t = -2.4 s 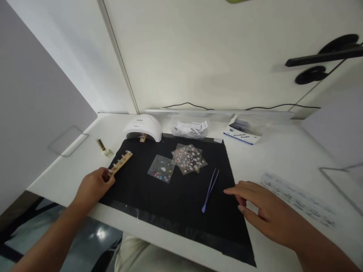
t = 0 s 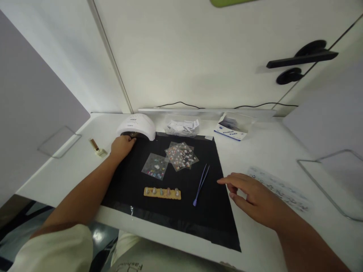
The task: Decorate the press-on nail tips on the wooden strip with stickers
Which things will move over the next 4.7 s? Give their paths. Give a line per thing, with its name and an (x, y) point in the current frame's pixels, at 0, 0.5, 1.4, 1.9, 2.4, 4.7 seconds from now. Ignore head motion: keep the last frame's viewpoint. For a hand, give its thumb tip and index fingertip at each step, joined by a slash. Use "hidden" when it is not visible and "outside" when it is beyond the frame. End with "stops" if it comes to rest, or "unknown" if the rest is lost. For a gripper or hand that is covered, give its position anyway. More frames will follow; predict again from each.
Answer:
wooden strip with press-on nail tips: (162, 193) (162, 193) (162, 193) (162, 193) (162, 193) (169, 199)
left hand: (134, 141)/(131, 138) (138, 126)/(136, 117) (132, 143)/(129, 130) (138, 160)/(141, 157) (139, 194)/(145, 185) (145, 196)/(154, 190)
right hand: (230, 188)/(216, 183) (234, 189)/(217, 183) (216, 185)/(206, 173) (204, 180)/(195, 178) (204, 177)/(197, 178) unknown

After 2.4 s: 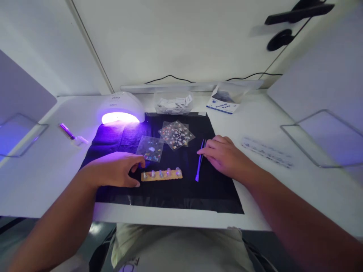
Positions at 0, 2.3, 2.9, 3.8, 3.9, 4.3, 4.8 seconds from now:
wooden strip with press-on nail tips: (162, 175) (171, 180) stops
small white alcohol pad: hidden hidden (210, 138) (183, 187) (169, 172) (174, 149) (193, 170)
left hand: (137, 180)/(142, 169) (144, 181)/(153, 174) (150, 187)/(154, 185) (177, 188)/(171, 194) (169, 178)/(164, 183) (171, 154)/(171, 157) (192, 176)/(192, 178)

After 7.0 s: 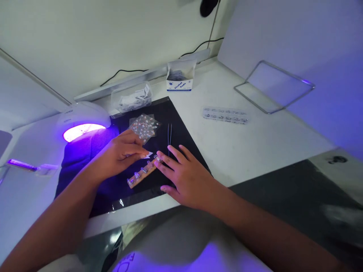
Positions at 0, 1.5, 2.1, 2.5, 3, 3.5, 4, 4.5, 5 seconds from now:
small white alcohol pad: (147, 154) (150, 161) (139, 160) (143, 169) (143, 166) (142, 165) (129, 165) (137, 171) (137, 169)
left hand: (146, 154)/(151, 156) (149, 162)/(152, 167) (137, 161)/(141, 163) (141, 169)/(147, 171) (141, 167)/(146, 169) (140, 166)/(144, 169) (125, 168)/(131, 169) (135, 173)/(139, 177) (135, 172)/(139, 177)
right hand: (161, 186)/(156, 162) (150, 191)/(149, 166) (152, 196)/(150, 169) (148, 200)/(146, 175) (144, 198)/(145, 172) (144, 197)/(144, 172) (148, 206)/(146, 181) (138, 203)/(138, 177) (137, 202)/(138, 177)

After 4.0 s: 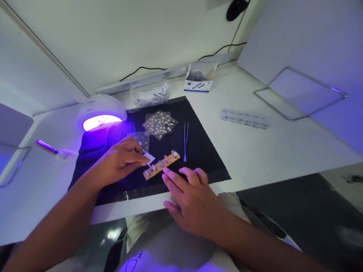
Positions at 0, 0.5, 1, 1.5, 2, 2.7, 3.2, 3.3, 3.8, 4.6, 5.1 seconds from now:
small white alcohol pad: (149, 158) (155, 165) (155, 163) (140, 163) (147, 169) (141, 161) (127, 140) (131, 138) hidden hidden hidden
left hand: (145, 160)/(150, 162) (153, 167)/(156, 171) (154, 166)/(156, 171) (137, 165)/(142, 167) (146, 172)/(150, 176) (138, 162)/(143, 165) (121, 139)/(124, 138) (127, 134)/(130, 133) (179, 79)/(175, 80) (135, 106)/(129, 117) (109, 158)/(91, 176)
right hand: (163, 200)/(162, 176) (152, 196)/(153, 172) (152, 195)/(153, 171) (156, 203)/(154, 177) (147, 202)/(147, 178) (147, 202)/(145, 174) (170, 215)/(166, 196) (190, 205)/(185, 195) (231, 172)/(224, 176) (229, 167)/(231, 174) (225, 163)/(236, 180)

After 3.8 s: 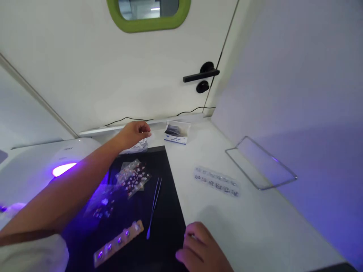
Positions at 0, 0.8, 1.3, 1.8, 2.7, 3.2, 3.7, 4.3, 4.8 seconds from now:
blue tweezers: (154, 209) (154, 209) (154, 209) (154, 209) (156, 196) (184, 151) (156, 178) (114, 176) (115, 179)
left hand: (151, 133)/(148, 132) (95, 164)/(90, 171) (51, 223)/(15, 252) (101, 208)/(109, 178) (92, 212)/(99, 188) (98, 214)/(105, 181) (104, 211)/(103, 179) (105, 210)/(109, 178) (102, 205)/(102, 174)
right hand: (177, 264)/(175, 263) (177, 254)/(178, 265) (172, 248)/outside (158, 189)/(150, 186) (163, 178)/(160, 184) (169, 162)/(174, 161) (143, 177)/(145, 175) (101, 179)/(103, 184) (101, 183)/(102, 188)

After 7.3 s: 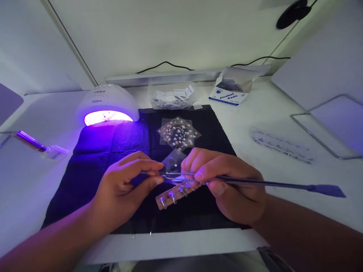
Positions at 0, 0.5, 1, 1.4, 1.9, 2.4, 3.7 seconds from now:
blue tweezers: (252, 183) (247, 182) (244, 180) (244, 181) (244, 181) (242, 179) (255, 196)
clear nail sticker sheet: (176, 171) (176, 174) (176, 175) (176, 176) (176, 176) (176, 177) (169, 166)
left hand: (161, 175)/(165, 171) (163, 179)/(165, 175) (164, 181)/(165, 176) (166, 183)/(167, 176) (165, 182)/(167, 177) (165, 183)/(167, 177) (162, 185)/(167, 169)
right hand: (209, 184)/(195, 188) (207, 186)/(191, 190) (210, 188)/(195, 191) (209, 187)/(194, 193) (210, 187)/(195, 191) (213, 187)/(196, 191) (216, 199)/(197, 201)

